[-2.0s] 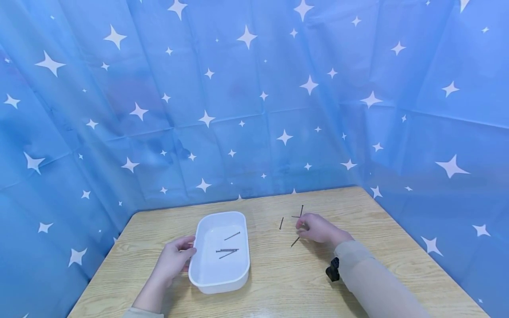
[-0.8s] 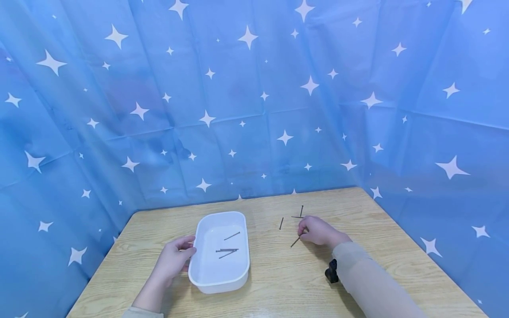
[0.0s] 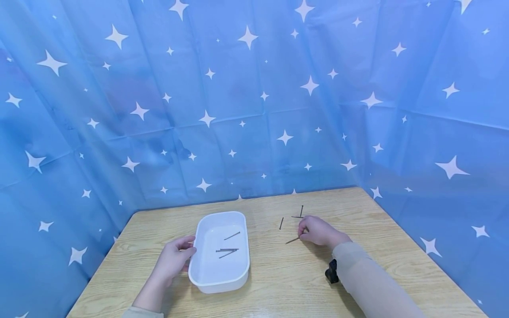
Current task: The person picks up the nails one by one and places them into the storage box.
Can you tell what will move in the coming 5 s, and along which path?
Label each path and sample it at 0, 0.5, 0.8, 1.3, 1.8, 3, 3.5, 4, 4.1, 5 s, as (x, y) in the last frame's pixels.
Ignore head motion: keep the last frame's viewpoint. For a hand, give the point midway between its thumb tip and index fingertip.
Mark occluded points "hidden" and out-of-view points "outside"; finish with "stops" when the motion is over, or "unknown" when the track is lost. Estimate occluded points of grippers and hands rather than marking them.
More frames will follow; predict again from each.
dark metal nail: (293, 240) (293, 239) (293, 238) (292, 237) (293, 229) (291, 212) (288, 213) (282, 214) (280, 214) (263, 219)
right hand: (307, 238) (308, 237) (308, 237) (309, 236) (308, 230) (306, 213) (303, 213) (297, 214) (295, 214) (278, 219)

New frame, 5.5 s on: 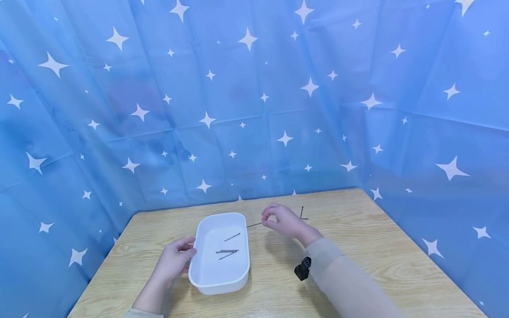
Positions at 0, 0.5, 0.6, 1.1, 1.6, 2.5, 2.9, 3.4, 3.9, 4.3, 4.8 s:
dark metal nail: (255, 224) (246, 231) (244, 231) (235, 238) (225, 245) (232, 262) stops
right hand: (269, 224) (260, 229) (259, 230) (249, 236) (239, 243) (242, 240) (248, 232) (256, 217) (267, 203) (279, 193) (295, 190)

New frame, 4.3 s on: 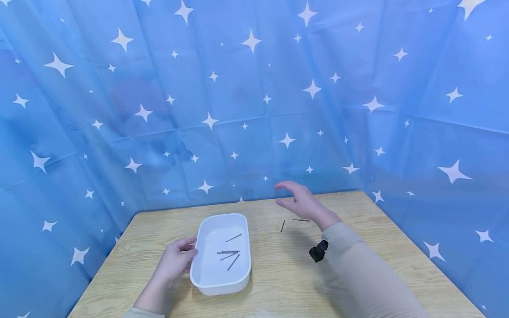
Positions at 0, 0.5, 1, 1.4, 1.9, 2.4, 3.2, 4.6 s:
right hand: (281, 195) (296, 191) (307, 198) (314, 208) (315, 215) (315, 221) (313, 225) (315, 227)

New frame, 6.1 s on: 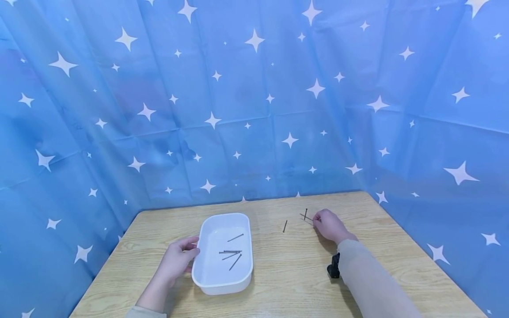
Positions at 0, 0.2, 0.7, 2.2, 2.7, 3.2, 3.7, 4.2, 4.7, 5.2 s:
dark metal nail: (307, 217) (306, 215) (307, 208) (304, 201) (294, 202) (280, 209) (262, 216) (245, 222) (232, 232) (228, 237)
right hand: (321, 223) (321, 221) (321, 214) (314, 204) (306, 206) (292, 211) (276, 219) (261, 226) (248, 236) (244, 241)

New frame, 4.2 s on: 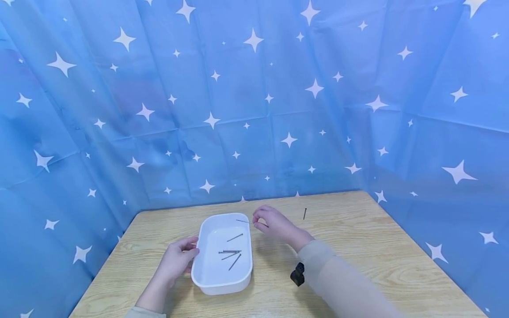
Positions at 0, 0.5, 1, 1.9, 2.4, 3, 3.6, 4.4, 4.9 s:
dark metal nail: (244, 222) (231, 232) (227, 237) (232, 247) stops
right hand: (260, 225) (247, 236) (243, 241) (243, 238) (249, 225) (264, 210) (279, 201) (290, 201) (293, 211)

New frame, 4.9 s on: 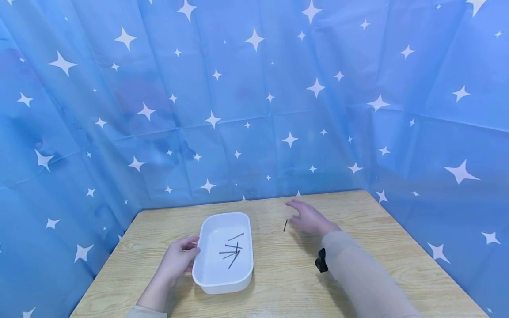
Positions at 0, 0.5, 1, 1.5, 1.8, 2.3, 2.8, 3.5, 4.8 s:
dark metal nail: (285, 225) (285, 225) (284, 226) (291, 230) (290, 231) (290, 231) (289, 226) (284, 205) (281, 201)
right hand: (294, 211) (295, 220) (294, 224) (299, 231) (300, 232) (304, 233) (303, 229) (296, 210) (292, 205)

